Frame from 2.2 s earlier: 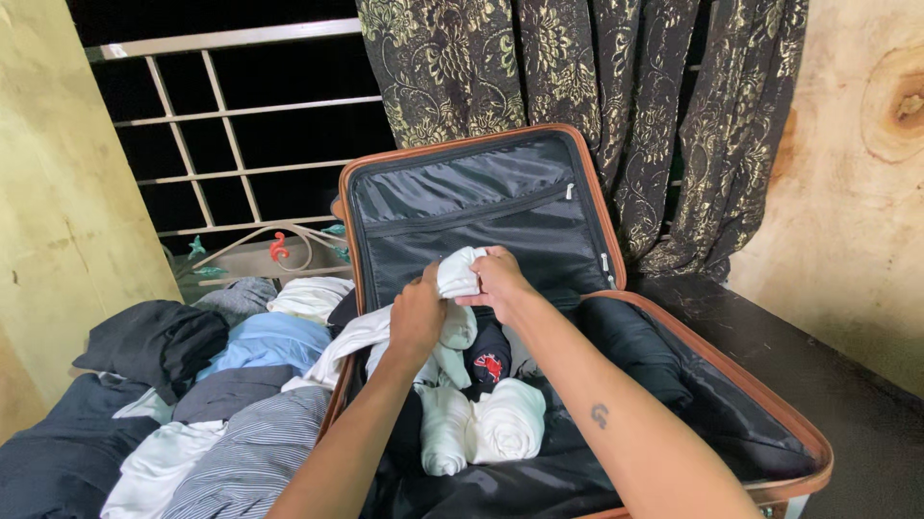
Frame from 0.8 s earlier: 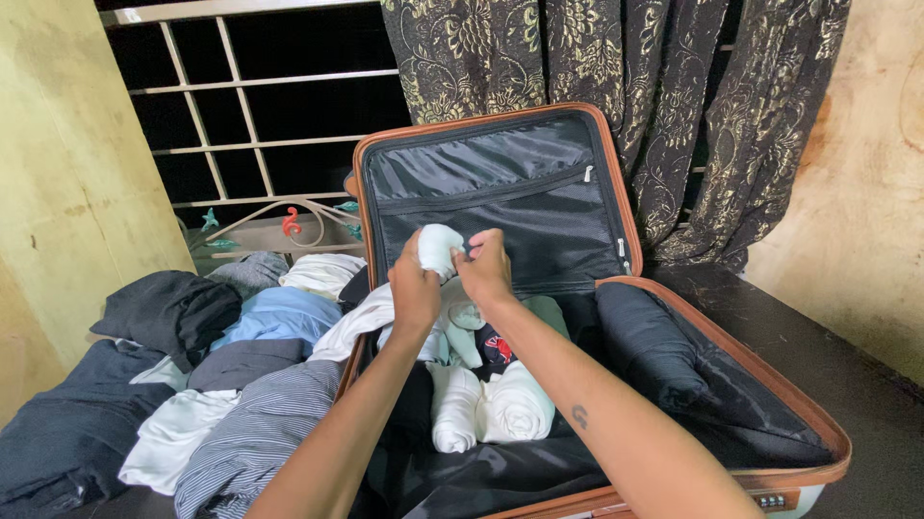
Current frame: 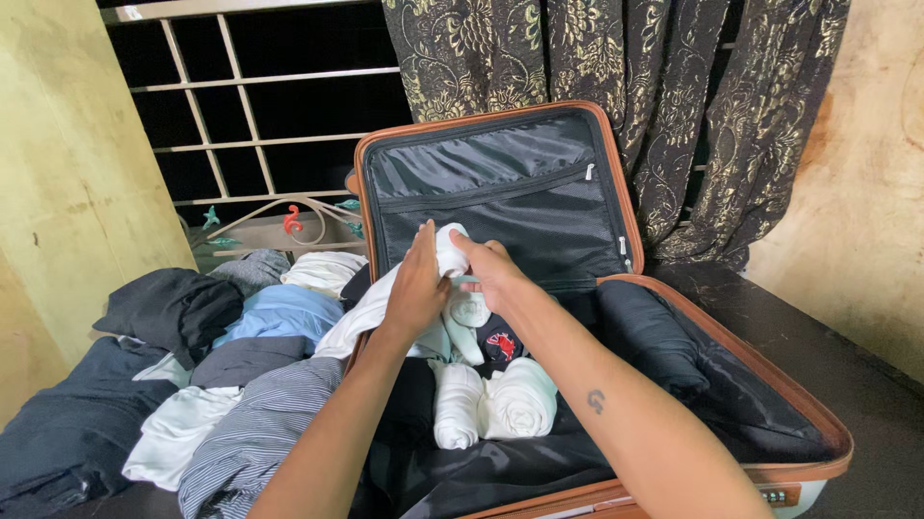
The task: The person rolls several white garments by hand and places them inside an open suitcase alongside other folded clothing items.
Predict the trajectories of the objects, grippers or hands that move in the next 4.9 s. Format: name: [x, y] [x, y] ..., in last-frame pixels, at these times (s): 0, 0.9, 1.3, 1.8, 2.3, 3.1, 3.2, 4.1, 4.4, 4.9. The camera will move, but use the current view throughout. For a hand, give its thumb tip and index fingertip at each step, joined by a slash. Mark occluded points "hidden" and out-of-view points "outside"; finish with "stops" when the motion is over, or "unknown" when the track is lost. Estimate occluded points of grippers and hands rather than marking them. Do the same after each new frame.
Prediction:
white garment being rolled: [449, 252] [443, 265] [441, 266] [450, 273] [454, 267] [465, 257] [456, 248] [458, 259] [457, 268] [451, 272]
left hand: [443, 280]/[429, 222] [427, 283]/[426, 220] [429, 275]/[428, 218] [450, 273]/[445, 222] [456, 281]/[444, 219] [477, 276]/[458, 229] [469, 275]/[447, 221] [450, 287]/[440, 244] [442, 295]/[438, 248] [442, 284]/[442, 247]
right hand: [454, 232]/[462, 250] [435, 253]/[430, 256] [434, 255]/[424, 253] [446, 254]/[439, 260] [455, 247]/[451, 253] [460, 197]/[447, 241] [432, 222]/[453, 238] [443, 234]/[444, 253] [442, 247]/[446, 254] [436, 256]/[445, 252]

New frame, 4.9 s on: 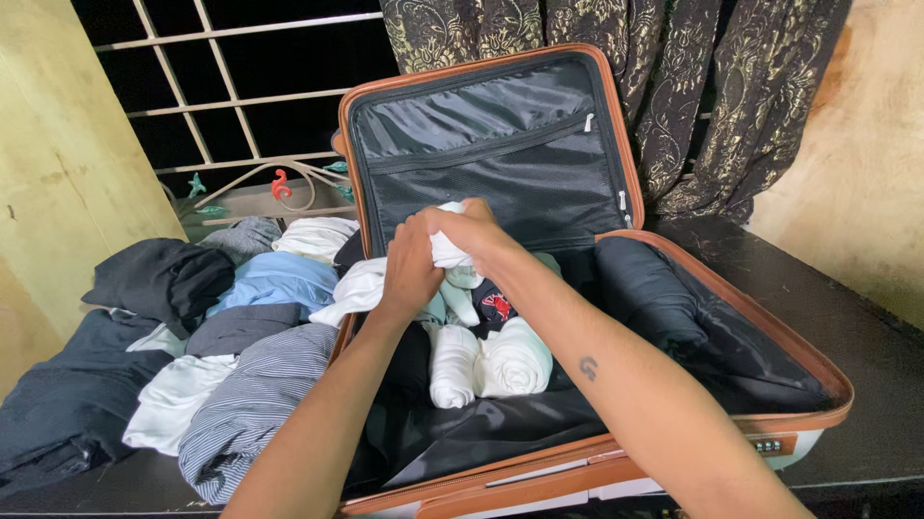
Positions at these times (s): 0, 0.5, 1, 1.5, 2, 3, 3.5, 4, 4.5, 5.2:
white garment being rolled: [448, 242] [446, 240] [455, 238] [461, 232] [461, 224] [446, 214] [452, 215] [447, 218] [448, 222] [440, 210]
left hand: [439, 255]/[437, 217] [438, 255]/[428, 217] [443, 251]/[442, 212] [484, 271]/[433, 181] [478, 255]/[449, 194] [429, 241]/[424, 187] [468, 245]/[432, 184] [465, 241]/[427, 187] [466, 255]/[446, 202] [432, 237]/[431, 203]
right hand: [431, 226]/[441, 222] [427, 225]/[434, 216] [440, 223]/[440, 220] [455, 213]/[449, 212] [449, 155]/[439, 192] [434, 180]/[443, 192] [452, 173]/[436, 191] [446, 170]/[421, 206] [418, 212]/[456, 210] [445, 175]/[444, 189]

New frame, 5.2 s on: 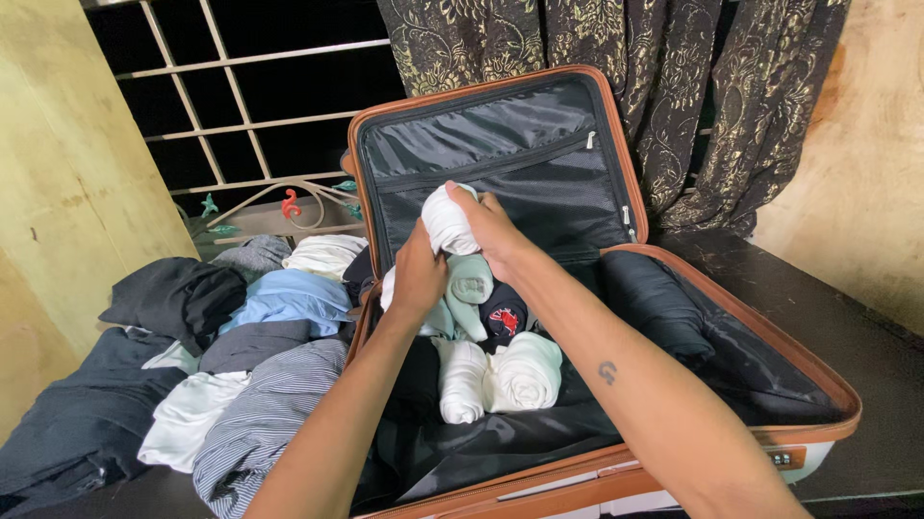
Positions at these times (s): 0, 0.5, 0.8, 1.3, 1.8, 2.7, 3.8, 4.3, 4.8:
left hand: [440, 247]/[438, 214] [469, 261]/[442, 208] [490, 257]/[438, 208] [477, 254]/[440, 212] [427, 254]/[425, 224] [462, 239]/[445, 213] [481, 258]/[427, 194] [435, 257]/[433, 213] [442, 250]/[434, 207]
right hand: [452, 186]/[451, 200] [468, 189]/[448, 204] [478, 180]/[442, 208] [429, 217]/[467, 206] [450, 195]/[476, 189] [459, 178]/[444, 195] [437, 207]/[472, 189] [436, 204]/[461, 193] [438, 200]/[456, 199]

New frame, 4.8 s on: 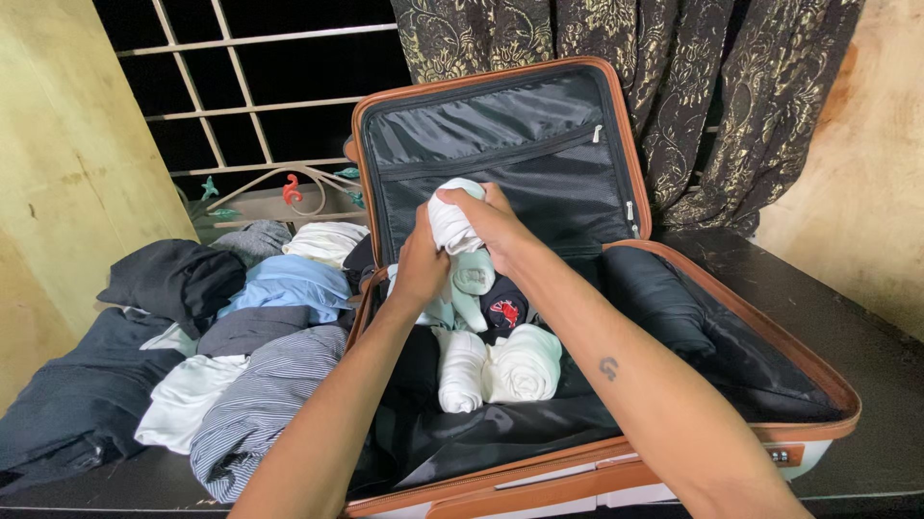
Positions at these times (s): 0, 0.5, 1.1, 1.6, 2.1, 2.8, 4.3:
white garment being rolled: [455, 218] [456, 219] [458, 226] [438, 223] [441, 229] [434, 239] [380, 217]
rolled white garment: [472, 271] [472, 271] [472, 271] [472, 271] [472, 271] [470, 276] [443, 229]
left hand: [443, 244]/[436, 199] [481, 254]/[434, 185] [473, 261]/[439, 192] [394, 201]/[438, 196] [404, 202]/[443, 209] [399, 212]/[407, 226] [337, 228]/[371, 201]
right hand: [442, 193]/[459, 192] [450, 185]/[436, 198] [434, 206]/[465, 196] [452, 175]/[422, 203] [464, 187]/[454, 215] [463, 249]/[510, 242] [453, 209]/[432, 210]

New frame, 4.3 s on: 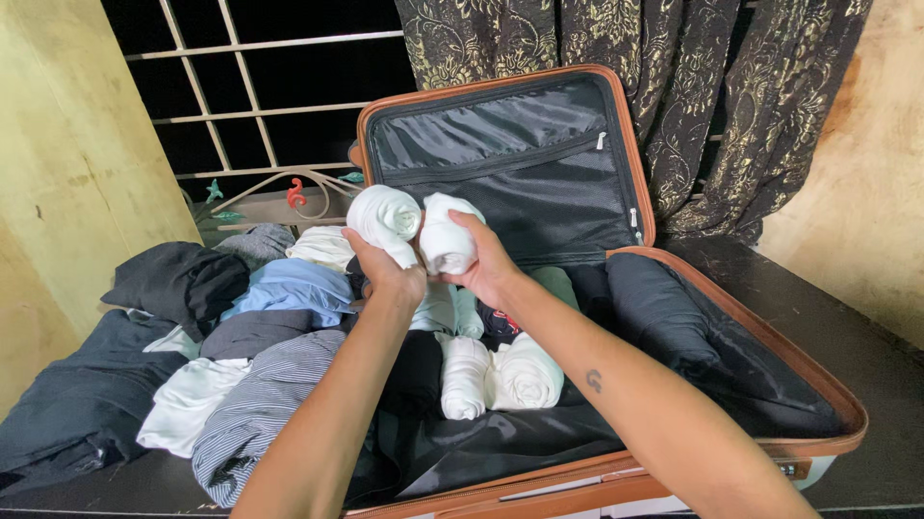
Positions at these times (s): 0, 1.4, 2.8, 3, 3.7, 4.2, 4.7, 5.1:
white garment being rolled: [384, 221] [466, 268] [472, 278] [470, 283] [470, 272] stops
rolled white garment: [449, 235] [505, 252] [497, 228] [534, 234] [573, 335] [567, 355] [560, 369] [559, 365]
left hand: [341, 232]/[375, 205] [463, 241]/[436, 244] [496, 288]/[470, 243] [494, 298]/[486, 277] [515, 379]/[528, 342] [517, 380]/[498, 344] [542, 401]/[510, 348] [551, 400]/[527, 326]
right hand: [457, 213]/[436, 214] [491, 220]/[505, 241] [479, 199]/[514, 208] [505, 208]/[548, 209] [541, 314]/[553, 330] [539, 329]/[555, 348] [535, 337]/[551, 367] [547, 334]/[559, 349]

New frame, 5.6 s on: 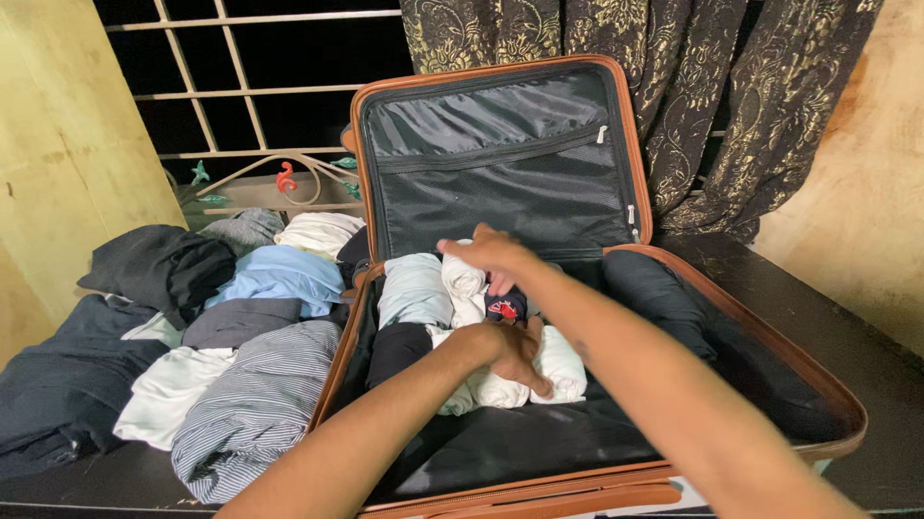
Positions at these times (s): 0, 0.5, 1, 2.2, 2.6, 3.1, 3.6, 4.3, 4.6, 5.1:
white garment being rolled: [462, 271] [519, 240] [596, 294] [590, 340] [594, 343] [606, 354] [601, 353] stops
left hand: [547, 397]/[522, 330] [551, 397]/[532, 324] [549, 395]/[529, 319] [543, 393]/[521, 322] [576, 386]/[550, 303] [579, 387]/[567, 324] [588, 394]/[583, 310] [563, 353]/[550, 305] [482, 270]/[483, 244] [310, 276]/[317, 256]
right hand: [442, 247]/[480, 247] [529, 225]/[556, 202] [595, 303]/[612, 245] [592, 332]/[600, 322] [590, 329]/[599, 325] [590, 321]/[614, 319] [602, 337]/[598, 320] [597, 332]/[602, 339] [516, 271]/[537, 277] [349, 290]/[357, 284]

